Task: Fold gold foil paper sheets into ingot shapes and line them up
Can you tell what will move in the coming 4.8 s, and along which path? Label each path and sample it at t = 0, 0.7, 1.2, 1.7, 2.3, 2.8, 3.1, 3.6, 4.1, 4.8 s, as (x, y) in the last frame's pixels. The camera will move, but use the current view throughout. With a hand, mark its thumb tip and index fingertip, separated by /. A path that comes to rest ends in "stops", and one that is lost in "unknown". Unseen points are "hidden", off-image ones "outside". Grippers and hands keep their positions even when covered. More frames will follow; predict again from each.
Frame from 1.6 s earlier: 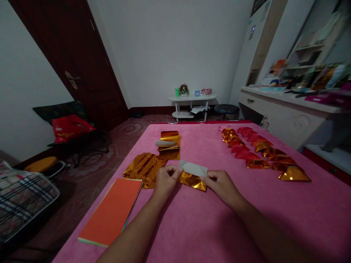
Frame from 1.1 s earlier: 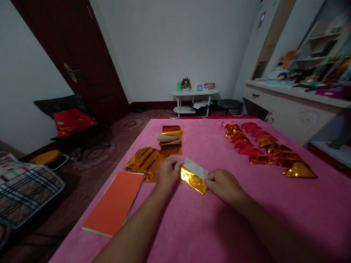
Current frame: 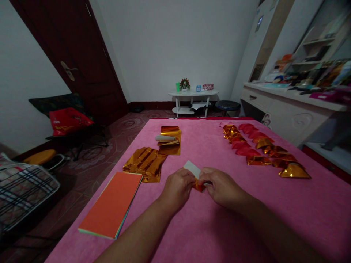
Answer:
left hand: (194, 182)/(200, 185) (196, 188)/(200, 191) (194, 183)/(195, 187) (194, 182)/(194, 187) (193, 183)/(192, 186) (191, 183)/(190, 185) (189, 182)/(189, 186) (192, 185)/(190, 185) (194, 185)/(201, 181) (197, 183)/(200, 182)
right hand: (210, 185)/(200, 189) (205, 189)/(202, 188) (206, 183)/(207, 187) (205, 182)/(207, 186) (206, 182)/(208, 187) (207, 182)/(209, 187) (207, 182)/(208, 187) (206, 182)/(208, 187) (206, 182)/(207, 187) (206, 172)/(203, 165)

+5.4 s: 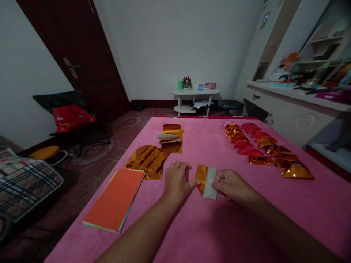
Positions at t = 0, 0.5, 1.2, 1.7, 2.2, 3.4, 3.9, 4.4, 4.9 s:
gold foil paper sheet with white backing: (206, 181) (204, 185) (206, 187) (206, 185) (207, 184) (210, 186) (203, 194) stops
left hand: (199, 183)/(191, 169) (199, 183)/(195, 175) (200, 187)/(199, 186) (200, 189)/(202, 192) (208, 197)/(201, 190) (200, 174)/(198, 179) (201, 173)/(196, 176) (202, 173)/(200, 177) (200, 171)/(202, 180)
right hand: (213, 186)/(218, 188) (208, 188)/(205, 192) (217, 210)/(208, 200) (213, 194)/(216, 198) (212, 193)/(208, 186) (205, 177)/(208, 180) (201, 177)/(206, 185) (198, 180)/(208, 187) (200, 182)/(207, 188)

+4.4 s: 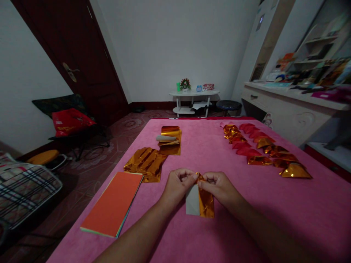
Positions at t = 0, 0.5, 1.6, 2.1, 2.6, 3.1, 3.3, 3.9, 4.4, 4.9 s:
gold foil paper sheet with white backing: (200, 197) (199, 198) (196, 195) (196, 197) (194, 200) (193, 201) (194, 205) (198, 209) (200, 199) (206, 192)
left hand: (200, 175)/(197, 179) (197, 173)/(200, 182) (203, 180)/(198, 185) (204, 182)/(196, 189) (203, 185)/(199, 188) (203, 187)/(198, 190) (204, 191)/(201, 192) (204, 187)/(202, 191) (196, 179)/(193, 185) (199, 193)/(206, 195)
right hand: (196, 182)/(206, 189) (197, 184)/(205, 190) (199, 179)/(208, 190) (198, 179)/(203, 181) (200, 185)/(204, 189) (198, 182)/(203, 187) (199, 181)/(206, 190) (197, 183)/(209, 192) (203, 175)/(214, 187) (210, 174)/(215, 182)

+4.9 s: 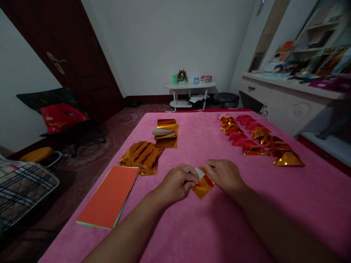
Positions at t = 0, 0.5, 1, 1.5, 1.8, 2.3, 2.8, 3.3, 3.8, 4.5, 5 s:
gold foil paper sheet with white backing: (202, 183) (200, 184) (198, 181) (198, 179) (199, 178) (199, 179) (199, 179) (198, 176) (197, 173) (199, 175) (201, 174)
left hand: (195, 183)/(203, 186) (185, 189)/(201, 187) (186, 190)/(199, 187) (190, 188)/(195, 190) (196, 182)/(193, 187) (198, 186)/(201, 183) (196, 187)/(204, 184) (183, 180)/(205, 183) (183, 178)/(199, 181) (191, 182)/(199, 181) (202, 189)/(203, 187)
right hand: (206, 165)/(211, 173) (211, 177)/(203, 180) (206, 192)/(203, 193) (205, 184)/(206, 189) (204, 183)/(205, 187) (205, 184)/(204, 187) (209, 188)/(203, 192) (212, 183)/(207, 186) (204, 183)/(200, 186) (211, 179)/(203, 182) (214, 181)/(210, 186)

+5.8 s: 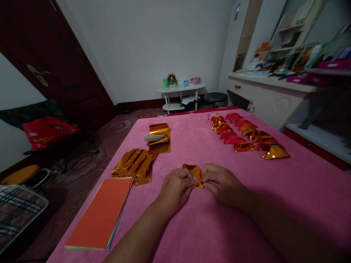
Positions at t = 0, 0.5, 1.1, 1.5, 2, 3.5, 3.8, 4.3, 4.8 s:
gold foil paper sheet with white backing: (195, 175) (196, 175) (191, 176) (191, 173) (191, 173) (193, 167) stops
left hand: (196, 184)/(202, 184) (197, 185)/(203, 186) (175, 171)/(184, 170) (177, 175)/(188, 174) (180, 179)/(190, 176) (185, 168)/(183, 167) (190, 166)/(185, 166) (188, 165)/(188, 169) (190, 162)/(192, 169)
right hand: (204, 181)/(205, 186) (204, 182)/(204, 188) (204, 184)/(199, 187) (207, 178)/(202, 181) (205, 177)/(201, 179) (204, 166)/(205, 167) (202, 167)/(202, 166) (197, 164)/(198, 167) (194, 166)/(195, 169)

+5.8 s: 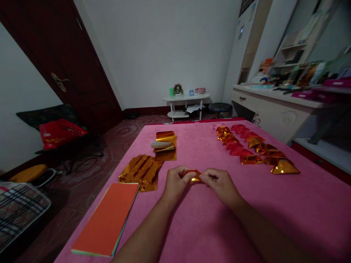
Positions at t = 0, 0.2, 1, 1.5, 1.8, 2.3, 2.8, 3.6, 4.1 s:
gold foil paper sheet with white backing: (195, 177) (196, 175) (200, 169) (197, 171) (198, 172) (198, 172) (198, 173) (199, 176) (198, 177)
left hand: (195, 173)/(194, 178) (193, 170)/(193, 174) (193, 171)/(190, 165) (195, 175)/(195, 165) (192, 173)/(195, 165) (193, 178)/(199, 168) (191, 175)/(199, 170) (192, 174)/(190, 179) (191, 172)/(186, 181)
right hand: (200, 176)/(204, 185) (203, 173)/(207, 182) (209, 166)/(212, 177) (207, 168)/(211, 179) (205, 169)/(210, 180) (205, 169)/(209, 180) (200, 177)/(201, 168) (205, 174)/(203, 174) (205, 172)/(208, 179)

